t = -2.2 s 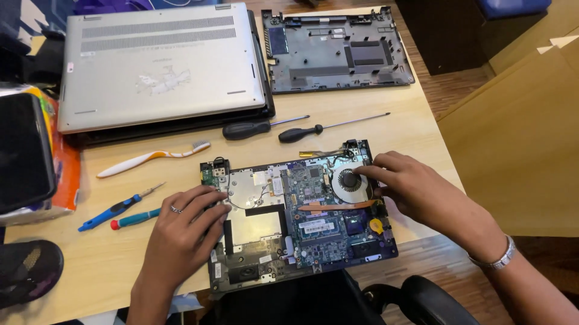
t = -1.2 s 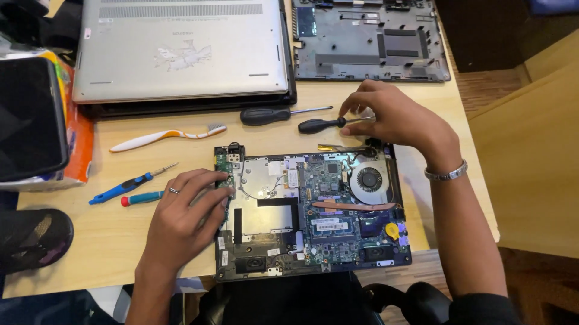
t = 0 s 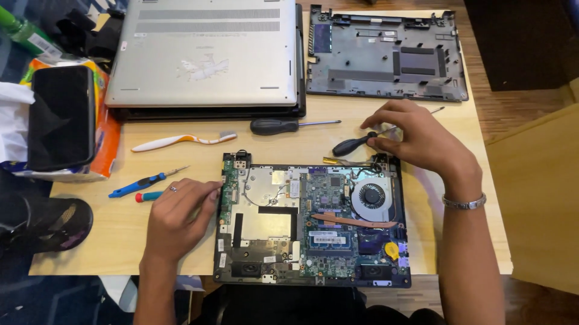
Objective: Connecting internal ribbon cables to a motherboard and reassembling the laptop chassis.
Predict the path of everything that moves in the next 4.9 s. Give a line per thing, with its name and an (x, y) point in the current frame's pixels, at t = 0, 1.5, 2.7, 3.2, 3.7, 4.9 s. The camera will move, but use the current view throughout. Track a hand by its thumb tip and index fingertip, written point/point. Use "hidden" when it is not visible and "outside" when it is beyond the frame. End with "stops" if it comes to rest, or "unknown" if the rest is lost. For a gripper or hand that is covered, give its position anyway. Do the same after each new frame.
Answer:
teal precision screwdriver with red cap: (153, 196) (138, 196) (134, 181) (140, 186) (138, 185) (143, 174)
blue precision screwdriver: (147, 181) (140, 186) (141, 173) (152, 151) stops
left hand: (217, 194)/(219, 188) (144, 205)/(147, 200) (147, 204)/(148, 185) (145, 207)/(149, 199) (141, 217)/(149, 195) (157, 232)/(153, 205)

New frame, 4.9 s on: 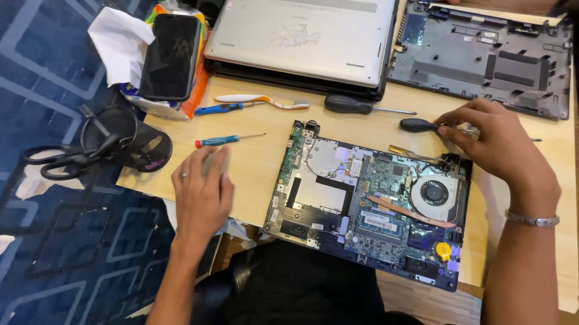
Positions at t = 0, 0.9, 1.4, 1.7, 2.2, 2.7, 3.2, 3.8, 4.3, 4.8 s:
long thin black-handled screwdriver: (441, 128) (443, 129) (443, 131) (446, 130) (447, 130) (456, 131) stops
left hand: (224, 176)/(227, 150) (238, 179)/(234, 148) (258, 136)/(269, 129) (308, 127)/(318, 117) (306, 126)/(317, 121) (307, 123)/(315, 122) (306, 124)/(315, 123) (344, 241)/(339, 224) (348, 233)/(351, 228) (349, 228)/(346, 228)
right hand: (443, 131)/(440, 127) (444, 132)/(441, 125) (441, 137)/(441, 129) (440, 138)/(441, 125) (448, 125)/(448, 114) (384, 202)/(382, 171) (398, 225)/(377, 196) (364, 238)/(368, 224) (371, 246)/(365, 227) (390, 248)/(382, 225)

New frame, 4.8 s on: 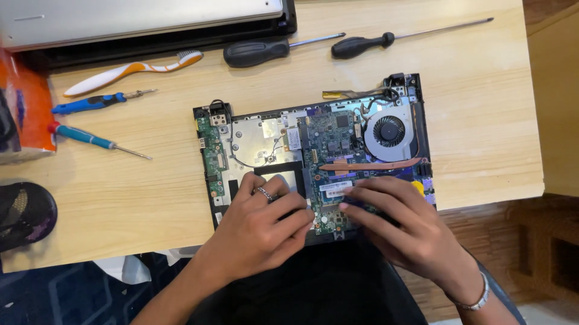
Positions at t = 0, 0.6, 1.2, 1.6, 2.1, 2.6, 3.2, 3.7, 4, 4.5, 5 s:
left hand: (309, 218)/(306, 219) (303, 218)/(294, 222) (302, 223)/(304, 223) (300, 229)/(298, 223) (311, 223)/(304, 226) (305, 210)/(311, 198) outside outside outside outside unknown
right hand: (360, 222)/(342, 203) (374, 201)/(369, 190) (420, 173)/(420, 172) (405, 174)/(402, 170) (402, 177)/(401, 172) (419, 180)/(413, 163) (502, 177)/(503, 173) (484, 176)/(485, 169) (440, 184)/(441, 160) (438, 187)/(437, 164) (434, 187)/(434, 161)

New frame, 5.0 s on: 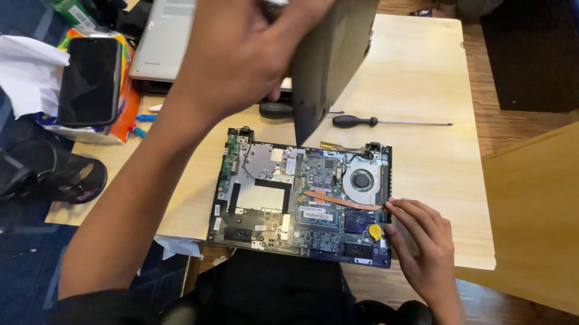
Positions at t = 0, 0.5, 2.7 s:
black laptop bottom cover: (333, 73) (202, 104) (300, 216)
right hand: (386, 228)/(387, 206) (390, 219)/(386, 204) (374, 146)/(370, 140)

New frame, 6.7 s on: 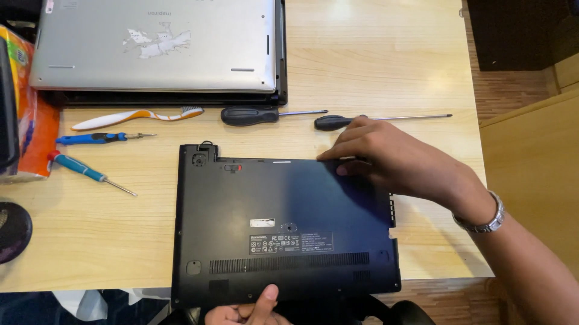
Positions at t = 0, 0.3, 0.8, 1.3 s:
left hand: (281, 289)/(286, 318) (220, 308)/(211, 320) (262, 196)/(257, 151) (263, 201)/(254, 163)
right hand: (342, 173)/(319, 162) (340, 171)/(322, 151) (364, 214)/(386, 152) (364, 214)/(381, 154)

